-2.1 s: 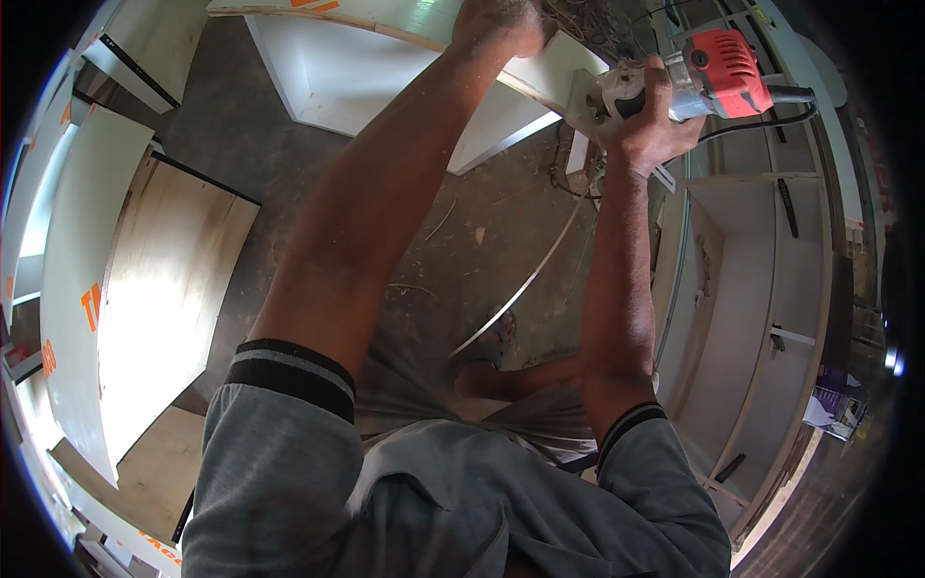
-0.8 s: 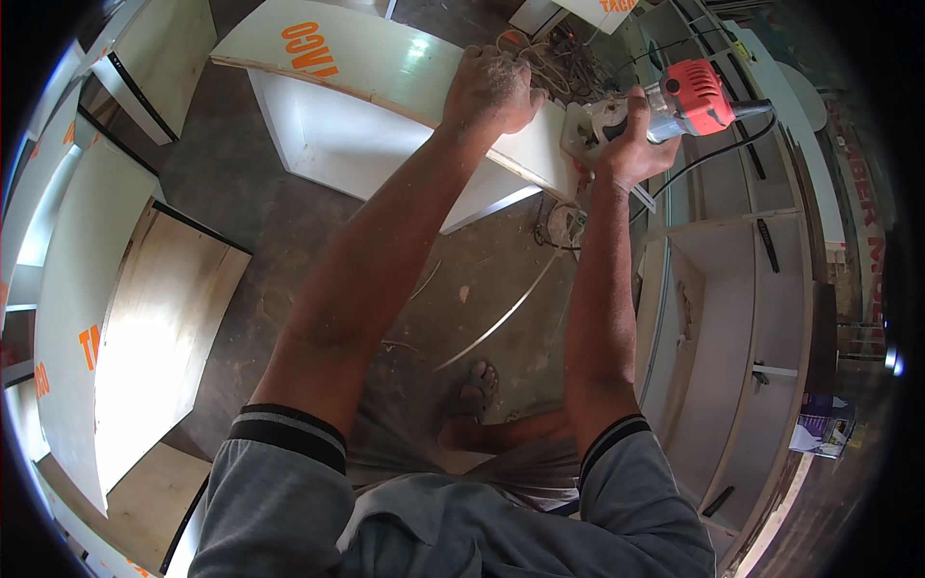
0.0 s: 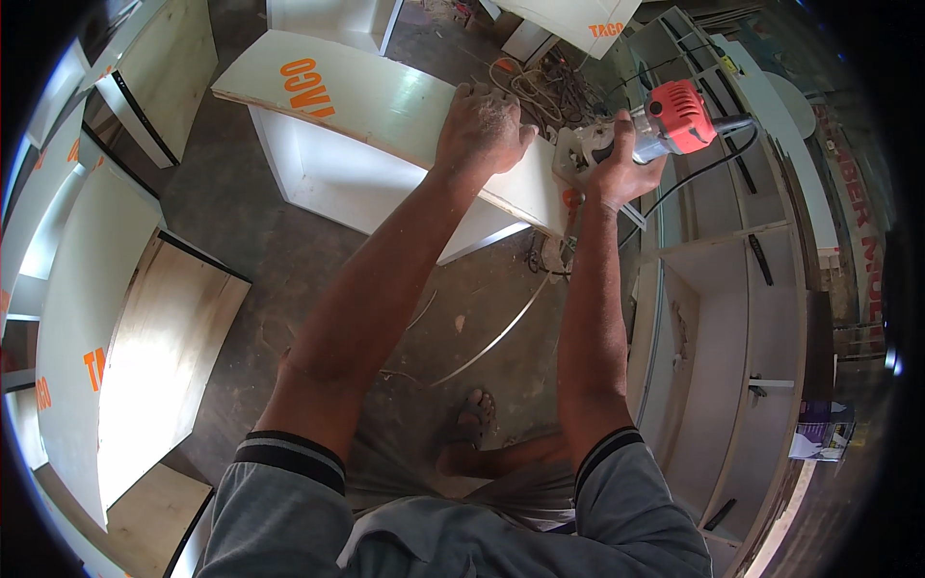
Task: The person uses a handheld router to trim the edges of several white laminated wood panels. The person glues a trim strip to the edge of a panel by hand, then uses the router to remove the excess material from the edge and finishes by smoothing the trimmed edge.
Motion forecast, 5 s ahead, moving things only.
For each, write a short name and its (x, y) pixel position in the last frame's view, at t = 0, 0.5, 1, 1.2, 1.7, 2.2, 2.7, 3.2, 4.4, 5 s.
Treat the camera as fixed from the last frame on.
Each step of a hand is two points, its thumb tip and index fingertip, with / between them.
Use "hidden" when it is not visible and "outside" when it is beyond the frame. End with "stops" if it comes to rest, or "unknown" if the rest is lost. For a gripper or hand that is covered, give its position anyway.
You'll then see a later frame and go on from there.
red handheld trim router: (649, 130) (648, 126) (717, 253) (715, 300) (713, 304) (726, 304) (647, 297) (593, 294) (588, 242) (578, 155)
narrow white laminated drawer: (390, 144) (389, 145) (384, 150) (379, 152) (390, 139) (457, 172) (399, 166) (429, 194) (418, 203) (423, 194)
left hand: (530, 123)/(502, 106) (532, 126)/(500, 105) (507, 114)/(485, 95) (456, 88)/(419, 60) (446, 109)/(428, 105) (442, 119)/(447, 130) (388, 110)/(366, 118) (412, 112)/(362, 111) (412, 116)/(358, 101) (415, 118)/(373, 109)
right hand: (624, 112)/(643, 116) (621, 108)/(644, 114) (703, 232)/(713, 230) (702, 287)/(714, 282) (711, 295)/(710, 287) (713, 296)/(715, 287) (613, 305)/(629, 277) (538, 302)/(580, 269) (532, 238)/(564, 221) (522, 153)/(565, 134)

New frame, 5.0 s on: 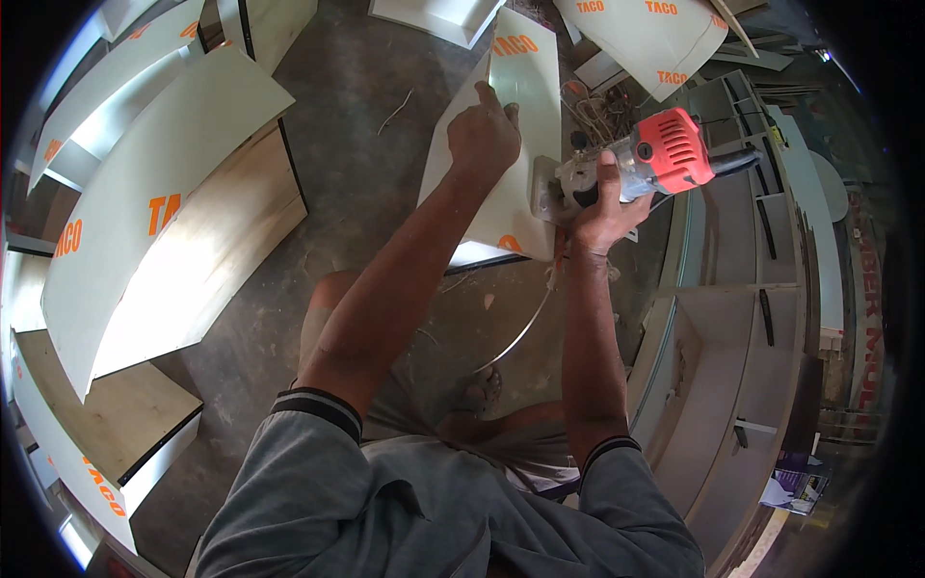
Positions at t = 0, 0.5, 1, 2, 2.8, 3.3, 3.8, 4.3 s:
red handheld trim router: (640, 163) (635, 122) (630, 95) (608, 57) (609, 39) (602, 28) (597, 18) (593, 15)
narrow white laminated drawer: (509, 166) (509, 164) (515, 165) (509, 156) (504, 166) (504, 158) (500, 143) (502, 138)
left hand: (518, 106)/(484, 88) (516, 109)/(477, 82) (516, 111)/(479, 84) (506, 74)/(482, 70) (514, 88)/(482, 83) (515, 96)/(480, 89) (514, 101)/(485, 93) (516, 105)/(486, 97)
right hand: (603, 151)/(633, 148) (600, 112)/(628, 111) (602, 81)/(624, 81) (578, 43)/(605, 46) (580, 30)/(598, 32) (577, 21)/(595, 22) (571, 10)/(588, 14) (570, 8)/(585, 10)

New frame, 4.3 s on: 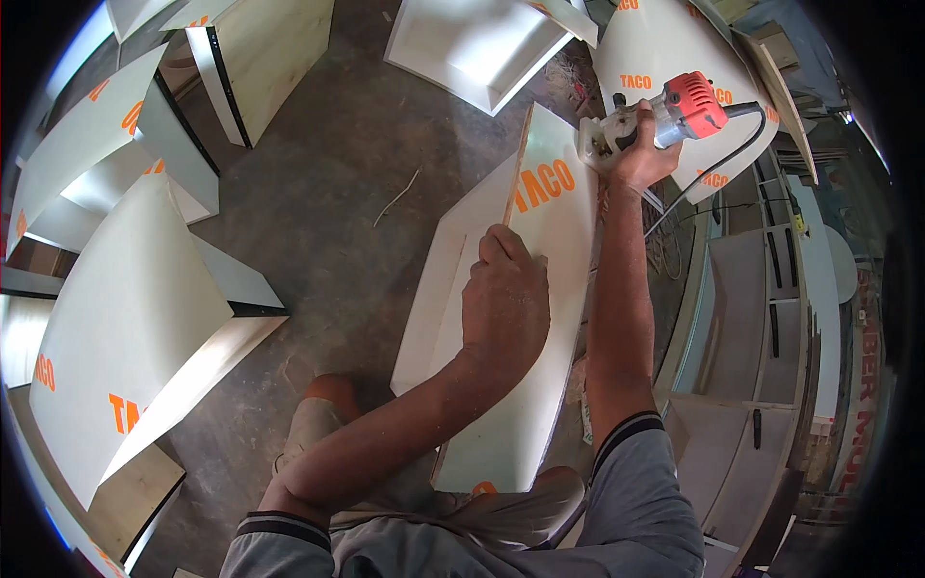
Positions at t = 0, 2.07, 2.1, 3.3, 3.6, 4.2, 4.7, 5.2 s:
red handheld trim router: (669, 117) (707, 495) (707, 496) (693, 547) (694, 538) (689, 516) (700, 508) (692, 519)
narrow white laminated drawer: (513, 311) (505, 327) (506, 328) (652, 346) (654, 343) (653, 392) stops
wide white laminated drawer: (142, 332) (142, 332) (142, 332) (142, 332) (142, 332) (142, 332) (125, 346) (127, 345)
left hand: (541, 263)/(504, 245) (485, 227)/(441, 222) (486, 230)/(444, 227) (667, 272)/(640, 262) (666, 281)/(642, 277) (637, 329)/(610, 314) (126, 341)/(170, 335) (128, 321)/(154, 315)
right hand: (643, 101)/(659, 104) (707, 489)/(707, 479) (708, 491)/(707, 480) (696, 542)/(696, 533) (696, 532)/(695, 521) (695, 520)/(699, 508) (688, 495)/(706, 491) (688, 515)/(698, 503)

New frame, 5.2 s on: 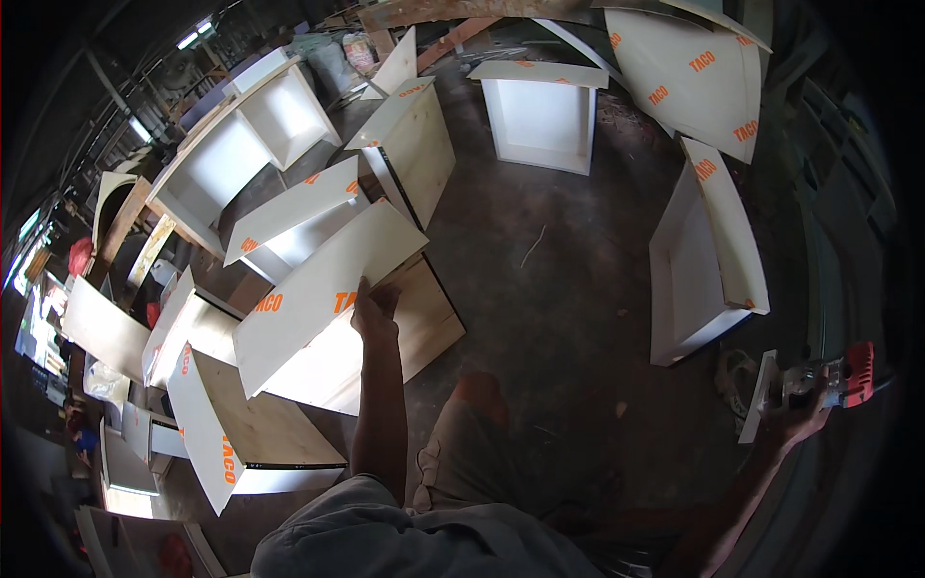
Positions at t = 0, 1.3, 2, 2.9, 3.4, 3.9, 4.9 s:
red handheld trim router: (830, 380) (758, 349) (696, 331) (704, 323) (706, 307) (705, 283) (698, 232)
wide white laminated drawer: (344, 311) (507, 289) stops
left hand: (362, 272)/(377, 277) (543, 317)/(546, 341) (595, 226)/(569, 213) (606, 224)/(577, 213) (606, 227)/(582, 223) (605, 230)/(582, 228) (611, 237)/(587, 238)
right hand: (819, 370)/(830, 364) (734, 344)/(750, 332) (663, 325)/(693, 316) (668, 318)/(695, 304) (676, 307)/(695, 289) (671, 283)/(701, 268) (673, 227)/(696, 218)

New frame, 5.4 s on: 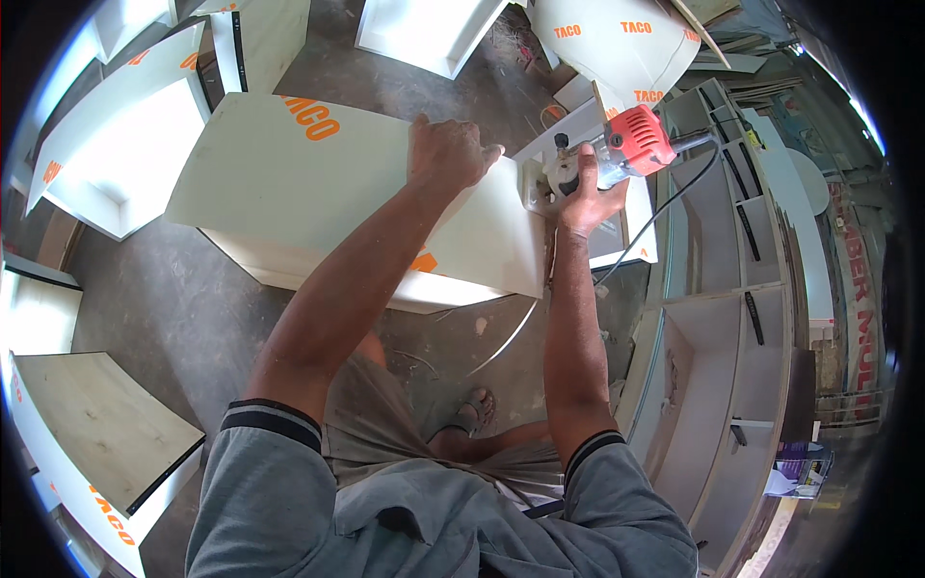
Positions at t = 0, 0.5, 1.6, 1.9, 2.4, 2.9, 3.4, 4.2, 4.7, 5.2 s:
red handheld trim router: (610, 156) (605, 154) (591, 147) (616, 169) (670, 243) (652, 291) (635, 281) (631, 277) (625, 273) (625, 272)
wide white laminated drawer: (361, 199) (366, 205) (365, 213) (362, 214) (389, 205) (398, 211) (374, 210) (394, 220) (357, 202) (385, 198)
left hand: (496, 146)/(466, 140) (503, 154)/(463, 150) (492, 164)/(462, 157) (485, 164)/(450, 154) (498, 229)/(468, 199) (486, 205)/(461, 193) (318, 165)/(288, 175) (331, 149)/(326, 161) (272, 153)/(281, 167) (299, 133)/(302, 149)
right hand: (585, 144)/(607, 142) (583, 142)/(602, 142) (568, 138)/(591, 138) (592, 154)/(615, 155) (649, 236)/(655, 223) (638, 286)/(642, 274) (621, 285)/(624, 272) (619, 278)/(620, 264) (612, 283)/(609, 259) (608, 282)/(606, 254)

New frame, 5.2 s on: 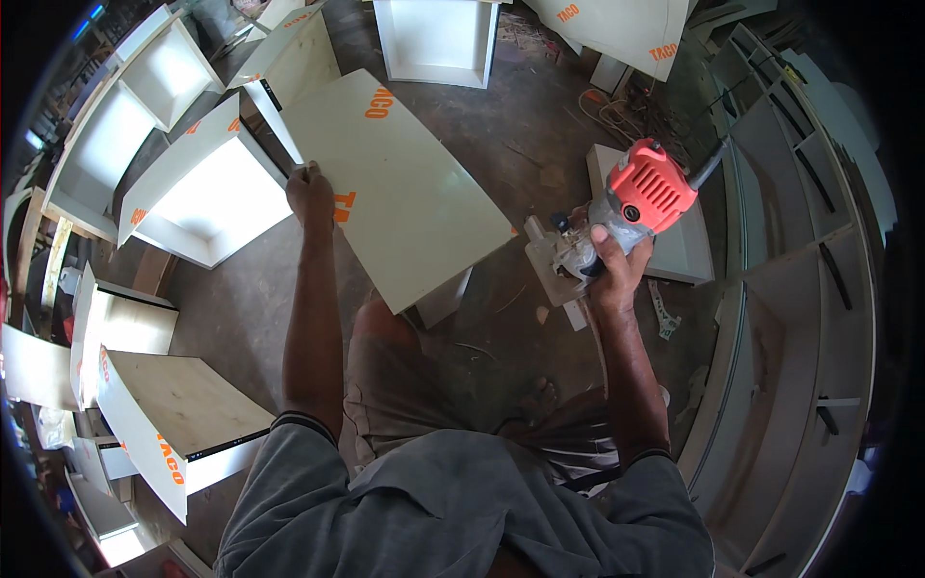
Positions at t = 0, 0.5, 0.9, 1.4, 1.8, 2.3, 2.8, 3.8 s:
red handheld trim router: (624, 215) (575, 217) (552, 219) (536, 230) (537, 221) (516, 183) (490, 141) (436, 74)
wide white laminated drawer: (402, 195) (382, 201) (391, 197) stops
left hand: (311, 158)/(320, 170) (299, 161)/(303, 173) (311, 150)/(303, 167) (333, 143)/(312, 165) (335, 146)/(312, 166) (336, 148)/(315, 170) stops
right hand: (598, 228)/(603, 200) (542, 233)/(557, 209) (515, 242)/(524, 208) (491, 250)/(522, 205) (496, 248)/(509, 200) (480, 205)/(487, 177) (460, 163)/(472, 141) (407, 86)/(428, 69)

